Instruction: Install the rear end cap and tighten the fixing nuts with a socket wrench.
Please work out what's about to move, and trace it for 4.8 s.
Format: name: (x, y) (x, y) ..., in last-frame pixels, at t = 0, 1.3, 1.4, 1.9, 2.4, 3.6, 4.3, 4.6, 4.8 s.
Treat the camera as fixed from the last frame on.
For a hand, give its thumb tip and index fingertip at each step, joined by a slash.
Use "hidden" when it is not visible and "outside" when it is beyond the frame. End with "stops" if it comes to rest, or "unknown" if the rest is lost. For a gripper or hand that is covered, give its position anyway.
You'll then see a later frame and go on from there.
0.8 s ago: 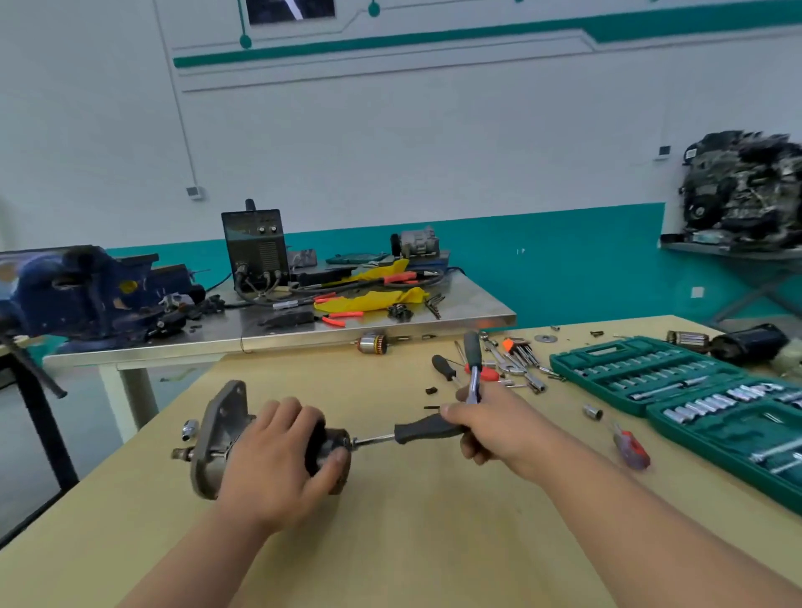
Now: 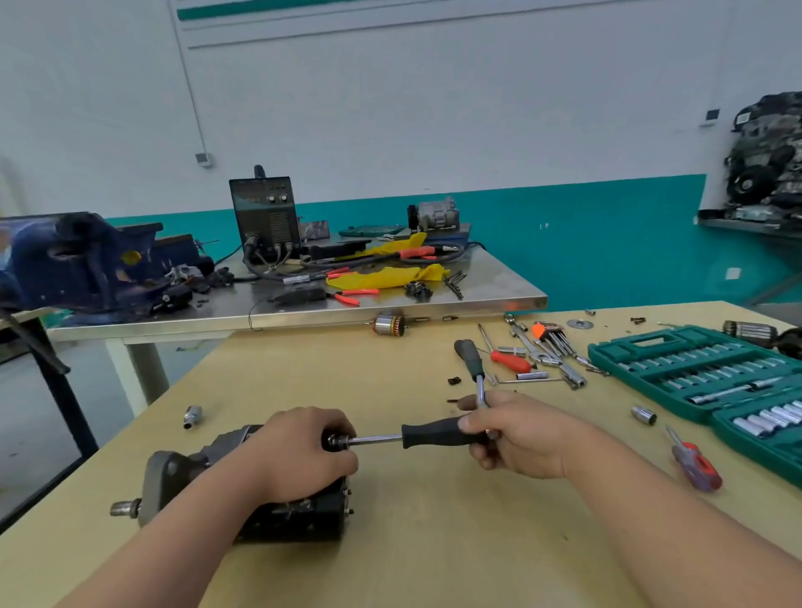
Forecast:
black and grey starter motor: (241, 491) (269, 477) (267, 474) (264, 478) (264, 479) (241, 497) (231, 505) stops
black-handled socket driver: (416, 436) (432, 429) (431, 422) (430, 431) (428, 431) (416, 432) (412, 450) (412, 432) (410, 441)
ratchet wrench with dark green grip: (476, 379) (492, 375) (493, 374) (493, 379) (492, 378) (482, 344) (477, 380) (476, 350) (491, 361)
left hand: (355, 450)/(356, 440) (379, 438)/(385, 416) (378, 435)/(386, 413) (375, 438)/(383, 412) (385, 433)/(382, 429) (365, 460)/(376, 436) (358, 461)/(363, 441) (360, 463)/(363, 447) (359, 461)/(360, 455)
right hand: (451, 423)/(450, 415) (468, 411)/(469, 406) (470, 390)/(473, 406) (465, 409)/(468, 409) (473, 387)/(471, 418) (475, 362)/(472, 390) (466, 405)/(476, 435) (461, 380)/(467, 418) (458, 401)/(466, 425)

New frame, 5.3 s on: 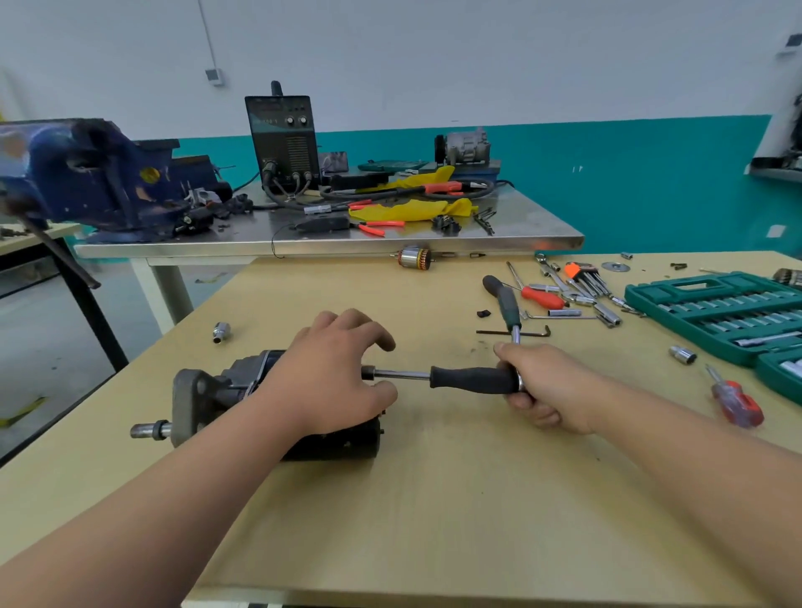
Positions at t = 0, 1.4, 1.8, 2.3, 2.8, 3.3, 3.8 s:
black and grey starter motor: (266, 407) (240, 425) (250, 426) (410, 358) stops
black-handled socket driver: (442, 377) (431, 369) (513, 358) (509, 280) (536, 292) (543, 369) (618, 358)
ratchet wrench with dark green grip: (514, 328) (533, 304) (627, 337) (601, 283) (672, 361) (652, 414) (665, 363)
left hand: (390, 380)/(398, 343) (363, 397)/(374, 369) (392, 428)/(352, 413) (541, 304)/(532, 295) (604, 329)/(594, 317) (612, 368)/(608, 372) unknown
right hand: (494, 345)/(498, 378) (479, 342)/(480, 382) (580, 354)/(562, 395) (668, 243)/(603, 358) (782, 283)/(696, 364) (668, 373)/(665, 386) unknown

